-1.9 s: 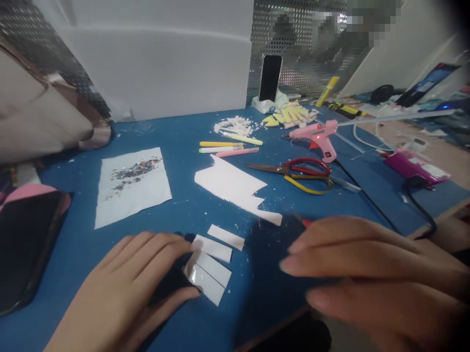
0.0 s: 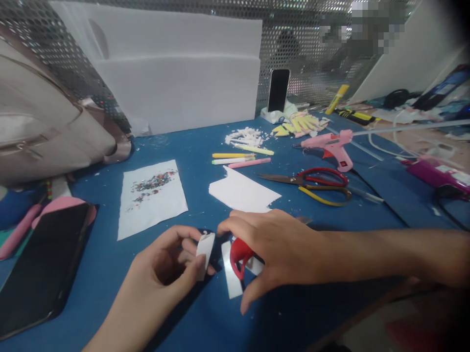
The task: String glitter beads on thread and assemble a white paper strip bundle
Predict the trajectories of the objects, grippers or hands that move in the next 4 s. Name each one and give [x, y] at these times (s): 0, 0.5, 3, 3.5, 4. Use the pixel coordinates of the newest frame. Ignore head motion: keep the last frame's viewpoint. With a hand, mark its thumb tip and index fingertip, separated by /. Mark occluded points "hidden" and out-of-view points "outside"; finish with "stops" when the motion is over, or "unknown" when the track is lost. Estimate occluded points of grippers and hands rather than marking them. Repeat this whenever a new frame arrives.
red utility knife: [241, 256] [253, 254] [310, 351] outside [380, 278]
glossy white strip with trimmed end: [204, 254] [212, 272] hidden hidden [221, 318]
small white paper offcut: hidden hidden [238, 318] [238, 318] [254, 248]
left hand: [208, 251]/[202, 242] [217, 272]/[224, 269] unknown
right hand: [233, 303]/[221, 237] [240, 260]/[233, 258] outside outside [331, 275]/[311, 269]

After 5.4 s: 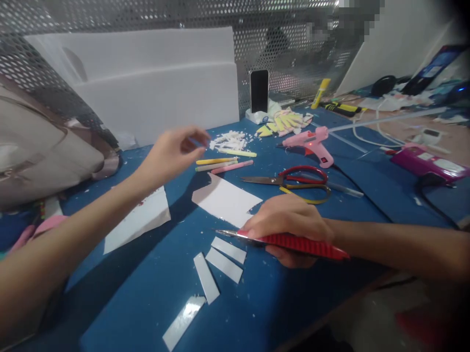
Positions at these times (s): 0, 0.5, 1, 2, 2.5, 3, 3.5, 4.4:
red utility knife: [290, 242] [281, 249] [292, 278] [297, 240] [284, 246] [278, 248] [278, 237] [270, 231]
glossy white strip with trimmed end: [184, 322] [177, 308] [173, 300] [186, 276] [187, 277] [189, 277] [182, 262] [179, 254]
right hand: [268, 251]/[252, 240] [265, 257]/[247, 250] [276, 295]/[251, 283] [266, 288]/[256, 261] [279, 253]/[263, 254] [279, 258]/[266, 258] [276, 239]/[262, 243] [250, 234]/[233, 233]

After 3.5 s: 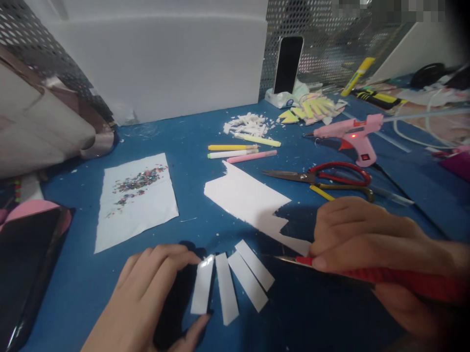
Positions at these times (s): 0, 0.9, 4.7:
red utility knife: [371, 277] [360, 266] [300, 310]
glossy white strip with trimmed end: [203, 285] [200, 270] [186, 265]
left hand: [195, 296]/[201, 267] [182, 282]/[196, 270] [182, 269]/[172, 274]
right hand: [383, 287]/[324, 272] [319, 264]/[281, 253] [254, 310]/[241, 284]

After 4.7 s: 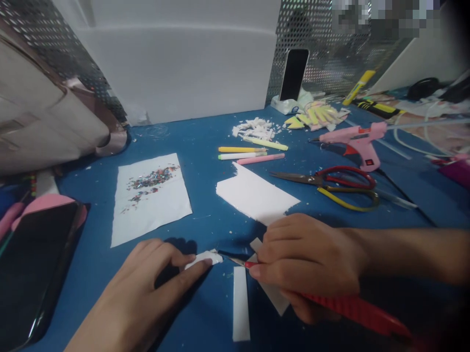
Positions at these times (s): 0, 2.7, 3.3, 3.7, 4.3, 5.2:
red utility knife: [323, 298] [315, 293] [326, 280] [322, 279] [325, 268] [449, 339]
glossy white strip with trimmed end: [203, 260] [210, 269] [192, 274] [196, 277] stops
tiny white paper scrap: hidden [215, 249] [215, 250] [218, 251] [216, 245] [223, 229]
left hand: [197, 264]/[187, 270] [186, 284]/[205, 274] [168, 276]/[191, 271] [206, 259]/[208, 245] [218, 246]/[217, 251] [229, 229]/[231, 232]
right hand: [279, 299]/[261, 277] [271, 289]/[257, 287] [276, 276]/[264, 275] [283, 277]/[262, 276] [288, 263]/[266, 272] outside/[355, 326]

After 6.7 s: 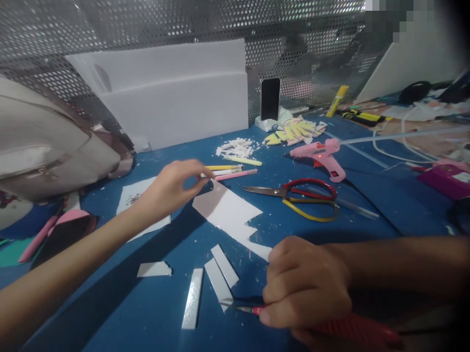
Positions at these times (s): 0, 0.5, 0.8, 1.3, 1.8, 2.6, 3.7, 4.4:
red utility knife: [330, 325] [306, 303] [311, 303] [308, 299] [306, 298] [311, 302] [326, 317] [332, 326]
glossy white strip with trimmed end: [155, 269] [155, 269] [155, 269] [160, 269] [167, 270] hidden hidden [168, 272]
white paper strip: [192, 298] [192, 297] [189, 266] stops
white paper strip: [219, 285] [219, 285] [219, 285] [219, 285] [219, 285] [219, 285] [209, 266] [205, 257]
white paper strip: [225, 266] [225, 266] [225, 266] [225, 266] [225, 266] [225, 266] [224, 265] [219, 252]
left hand: [207, 179]/[214, 180] [193, 316]/[198, 271] [170, 291]/[179, 236] [160, 281]/[165, 247] [168, 284]/[172, 249] [217, 310]/[208, 247] [230, 282]/[219, 245] [207, 206]/[199, 180]
right hand: outside/[264, 321] [279, 310]/[255, 306] [287, 313]/[259, 305] [281, 305]/[257, 303] [282, 305]/[256, 302] [289, 318]/[261, 310] [302, 338]/[267, 322] outside/[269, 325]

